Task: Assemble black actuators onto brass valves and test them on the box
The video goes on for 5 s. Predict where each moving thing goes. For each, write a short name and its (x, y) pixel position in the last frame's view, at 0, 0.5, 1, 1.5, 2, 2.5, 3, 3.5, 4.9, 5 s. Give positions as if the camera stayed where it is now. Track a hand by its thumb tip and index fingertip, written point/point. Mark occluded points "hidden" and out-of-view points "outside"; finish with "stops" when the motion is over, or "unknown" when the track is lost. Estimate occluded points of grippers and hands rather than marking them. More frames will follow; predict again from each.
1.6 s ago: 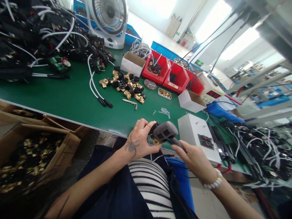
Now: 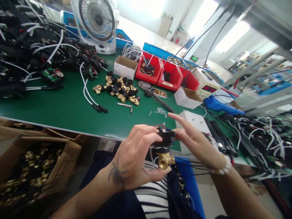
black actuator with brass valve attached: (163, 145) (186, 154) (184, 152) (167, 146) (175, 152) (177, 156) (181, 161) (182, 161) (170, 146) (166, 144)
left hand: (167, 165)/(166, 142) (178, 159)/(182, 161) (176, 155)/(181, 158) (167, 135)/(166, 134) (173, 140)/(172, 138) (190, 167)/(171, 142) (194, 177)/(177, 147) (196, 176)/(176, 145) (162, 134)/(164, 131) (155, 132)/(164, 131)
right hand: (176, 126)/(167, 112) (193, 162)/(187, 140) (189, 155)/(186, 140) (197, 117)/(195, 112) (196, 114)/(193, 120) (192, 118)/(191, 118) stops

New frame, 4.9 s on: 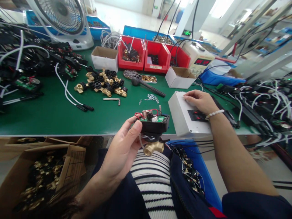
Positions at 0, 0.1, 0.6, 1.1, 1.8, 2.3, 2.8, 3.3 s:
black actuator with brass valve attached: (153, 129) (150, 128) (149, 130) (124, 139) (130, 144) (132, 143) (146, 129) (146, 126)
left hand: (140, 119)/(147, 115) (136, 118)/(147, 116) (133, 120)/(153, 123) (133, 132)/(149, 129) (133, 135)/(157, 135) (135, 130)/(158, 133) (135, 118)/(150, 120) (142, 119)/(146, 116)
right hand: (184, 98)/(183, 97) (184, 98)/(183, 96) (182, 98)/(182, 95) (183, 96)/(183, 94) (185, 92)/(186, 95) (185, 92)/(185, 94) (187, 92)/(184, 95) (197, 106)/(193, 99)

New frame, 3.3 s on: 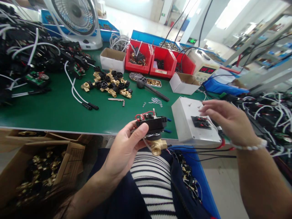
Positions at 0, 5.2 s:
left hand: (148, 122)/(151, 119) (87, 101)/(92, 96)

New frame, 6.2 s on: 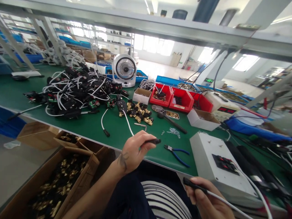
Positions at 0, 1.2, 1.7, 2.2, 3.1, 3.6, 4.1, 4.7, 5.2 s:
black actuator with white cable: (121, 105) (120, 128) (120, 128) (129, 132) (164, 154) (179, 166) (194, 178) (196, 191) (191, 188)
white test cable with black connector: (208, 192) (240, 209) (217, 203) hidden hidden hidden hidden hidden hidden
left hand: (155, 144)/(157, 141) (183, 178)/(178, 179) (155, 143)/(152, 137) (129, 136)/(124, 128) (152, 159)/(155, 153) unknown
right hand: (197, 187)/(191, 180) (203, 191)/(199, 185) (186, 194)/(178, 202) (218, 144)/(216, 141) (213, 142)/(209, 144) (205, 169)/(191, 147) (214, 181)/(191, 161) (233, 199)/(190, 174) outside/(192, 168)

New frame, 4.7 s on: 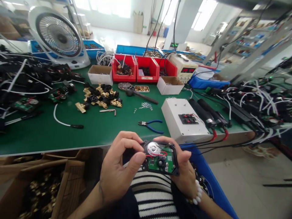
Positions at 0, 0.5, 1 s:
left hand: (142, 152)/(143, 151) (137, 146)/(138, 147) (141, 154)/(145, 154)
right hand: (189, 150)/(156, 142) (164, 199)/(155, 136) (145, 172)/(153, 139)

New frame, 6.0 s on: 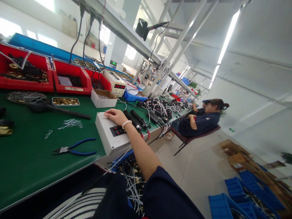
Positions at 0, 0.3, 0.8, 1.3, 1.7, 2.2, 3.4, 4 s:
brass valve with black collar: hidden outside outside outside outside outside outside (1, 216)
right hand: (103, 114)/(103, 115) (103, 112)/(104, 114) (102, 106)/(107, 115) (111, 105)/(114, 110) (44, 168)/(42, 172) (41, 182)/outside outside/(19, 193) outside/(26, 182)

